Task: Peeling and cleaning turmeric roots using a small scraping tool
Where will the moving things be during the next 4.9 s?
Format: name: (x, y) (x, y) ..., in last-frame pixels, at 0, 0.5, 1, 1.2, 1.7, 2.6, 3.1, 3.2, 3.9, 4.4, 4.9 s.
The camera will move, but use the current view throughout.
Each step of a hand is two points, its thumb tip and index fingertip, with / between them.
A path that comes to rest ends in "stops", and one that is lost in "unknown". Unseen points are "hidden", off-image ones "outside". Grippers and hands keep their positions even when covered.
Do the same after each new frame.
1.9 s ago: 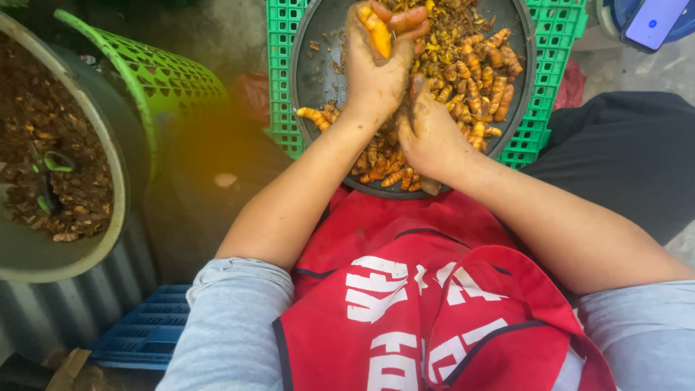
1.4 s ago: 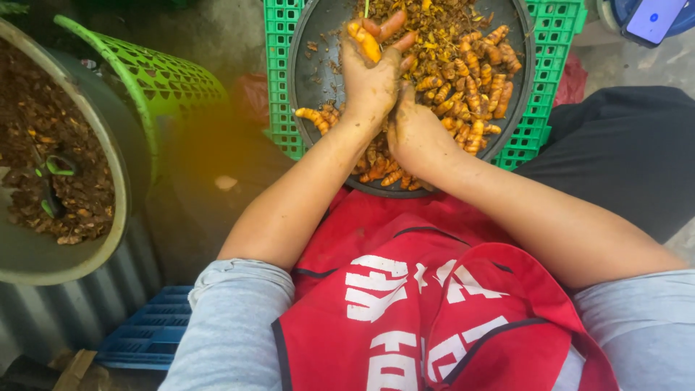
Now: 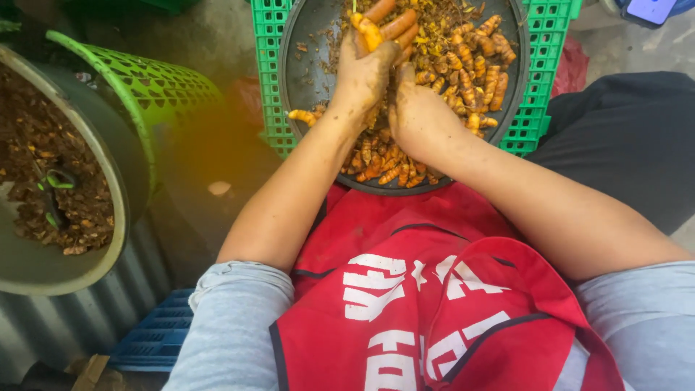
orange turmeric root: (369, 33) (356, 32) (368, 49) (369, 52) (375, 52) (364, 70) (368, 73) (374, 78) (378, 53) (376, 45) (385, 48)
small scraping knife: (410, 56) (425, 24) (381, 66) (378, 86) (380, 79) (384, 65) (392, 80) (395, 83) (387, 75) (392, 65) (407, 73)
left hand: (401, 49)/(394, 1) outside/(369, 2) (371, 6)/(419, 8) (373, 8)/(421, 14) (374, 11)/(413, 1) (372, 19)/(387, 44) (383, 25)/(382, 64) (390, 31)/(398, 66) (392, 13)/(448, 32) (384, 2)/(444, 12) outside/(454, 3)
right hand: (395, 103)/(399, 73) (418, 45)/(437, 31) (378, 93)/(410, 72) (378, 102)/(409, 87) (399, 70)/(412, 62) (388, 82)/(409, 79) (382, 102)/(399, 93) (384, 105)/(403, 108) (379, 90)/(395, 80) (390, 80)/(410, 89) (398, 84)/(424, 85)

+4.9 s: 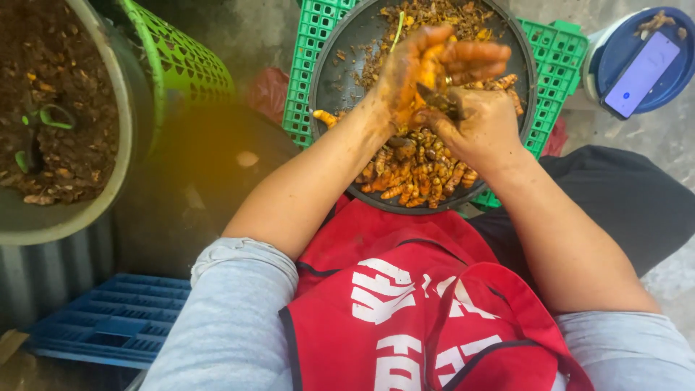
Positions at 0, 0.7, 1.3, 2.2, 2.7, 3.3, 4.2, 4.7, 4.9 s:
orange turmeric root: (428, 74) (423, 71) (427, 84) (419, 74) (418, 82) stops
small scraping knife: (439, 101) (441, 95) (438, 105) (471, 73) (434, 113) (424, 108) (420, 119) (437, 101) (438, 105)
left hand: (450, 30)/(498, 52) (441, 18)/(442, 37) (440, 28)/(440, 52) (436, 31)/(444, 29) (427, 16)/(433, 50) (425, 9)/(447, 38) (424, 3)/(447, 50) (433, 40)/(444, 48) (428, 34)/(424, 59)
right hand: (429, 109)/(451, 116) (420, 112)/(439, 84) (415, 121)/(439, 93) (467, 81)/(460, 78) (411, 126)/(445, 105) (401, 136)/(445, 115) (413, 127)/(441, 130) (409, 130)/(432, 87) (406, 134)/(451, 117)

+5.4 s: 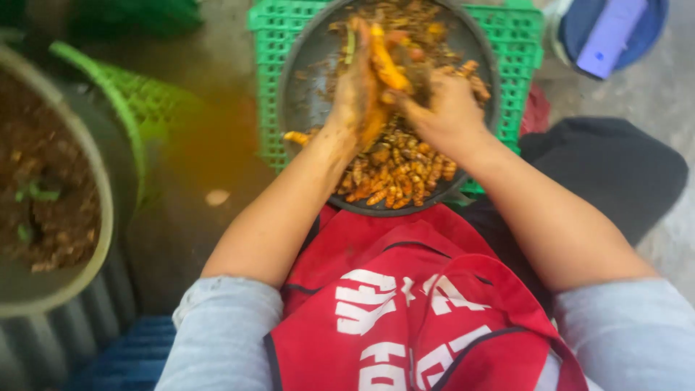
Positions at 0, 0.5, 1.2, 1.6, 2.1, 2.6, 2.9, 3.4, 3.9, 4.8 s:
orange turmeric root: (386, 61) (368, 73) (372, 82) (372, 84) (371, 84) (368, 88) (373, 91) (372, 93) (370, 92) (368, 98)
small scraping knife: (408, 93) (421, 77) (372, 103) (370, 103) (373, 102) (376, 95) (384, 93) (396, 83) (387, 90) (395, 83)
left hand: (357, 27)/(404, 37) (369, 60)/(374, 52) (372, 115)/(375, 70) (371, 111)/(377, 70) (367, 113)/(382, 70) (364, 117)/(375, 72) (373, 120)/(385, 77) (372, 120)/(377, 75) (381, 116)/(379, 65) (373, 111)/(373, 75)
right hand: (394, 92)/(400, 89) (414, 74)/(398, 56) (376, 109)/(389, 52) (377, 110)/(390, 46) (376, 108)/(388, 51) (384, 103)/(390, 49) (381, 99)/(392, 46) (386, 85)/(388, 47) (383, 99)/(388, 50) (387, 91)/(387, 54)

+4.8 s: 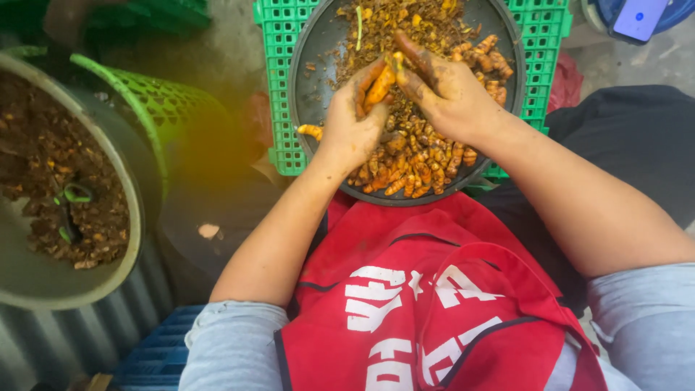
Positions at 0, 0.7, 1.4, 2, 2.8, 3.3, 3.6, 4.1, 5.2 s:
small scraping knife: (409, 67) (409, 70) (407, 70) (399, 82) (404, 76) (413, 64) stops
left hand: (388, 99)/(386, 60) (382, 101)/(384, 66) (374, 99)/(373, 78) (369, 96)/(360, 90) (375, 100)/(368, 89) (387, 95)/(382, 68) (391, 90)/(388, 63) (390, 92)/(381, 55) (380, 94)/(350, 26)

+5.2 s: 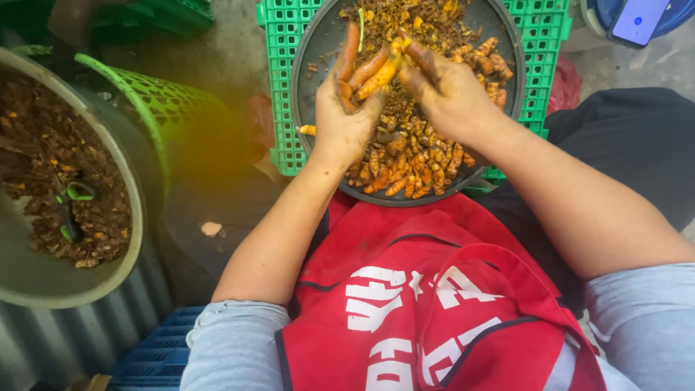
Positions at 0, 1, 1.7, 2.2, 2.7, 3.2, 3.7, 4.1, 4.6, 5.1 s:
orange turmeric root: (381, 75) (393, 70) (405, 60) (414, 58) (417, 61) (378, 41) (389, 50) (387, 48) (397, 46) (406, 50)
small scraping knife: (413, 63) (438, 108) (416, 50) (430, 45) (487, 126) (441, 102) (394, 79) (393, 80) (414, 69) (432, 51)
left hand: (381, 95)/(352, 27) (389, 98)/(351, 16) (409, 75)/(412, 47) (414, 76)/(412, 40) (412, 80)/(420, 38) (380, 15)/outside (389, 23)/(410, 23) (381, 21)/(399, 22) (383, 32)/(403, 26) (398, 29)/(413, 43)
right hand: (403, 72)/(404, 39) (411, 60)/(403, 35) (424, 64)/(445, 17) (434, 49)/(436, 23) (438, 36)/(444, 59) (420, 71)/(425, 76) (378, 95)/(408, 81) (382, 92)/(405, 99) (397, 84)/(415, 85) (432, 68)/(430, 31)

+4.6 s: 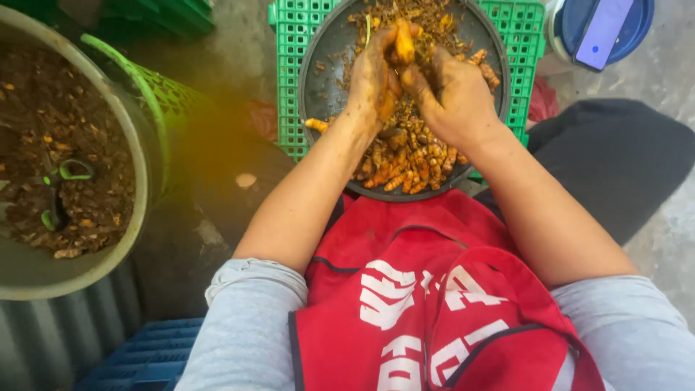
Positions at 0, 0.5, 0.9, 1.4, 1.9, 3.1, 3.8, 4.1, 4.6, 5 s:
orange turmeric root: (404, 45) (414, 47) (418, 74) (414, 96) (416, 121) (411, 115) (413, 105) (428, 94) (425, 90) (419, 98)
small scraping knife: (425, 60) (440, 46) (471, 149) (466, 171) (487, 177) hidden hidden hidden (484, 167) (455, 95)
left hand: (393, 31)/(410, 28) (409, 26)/(419, 42) (416, 50)/(431, 64) (411, 73)/(416, 92) (407, 101)/(416, 110) (412, 137)/(413, 92) (405, 131)/(395, 65) (412, 123)/(410, 50) (409, 115)/(408, 44) (412, 115)/(405, 52)
right hand: (410, 71)/(423, 76) (440, 60)/(437, 30) (435, 58)/(431, 35) (421, 95)/(427, 55) (431, 100)/(416, 80) (429, 106)/(420, 83) (424, 108)/(420, 82) (425, 114)/(427, 80) (440, 81)/(424, 71) (436, 102)/(425, 86)

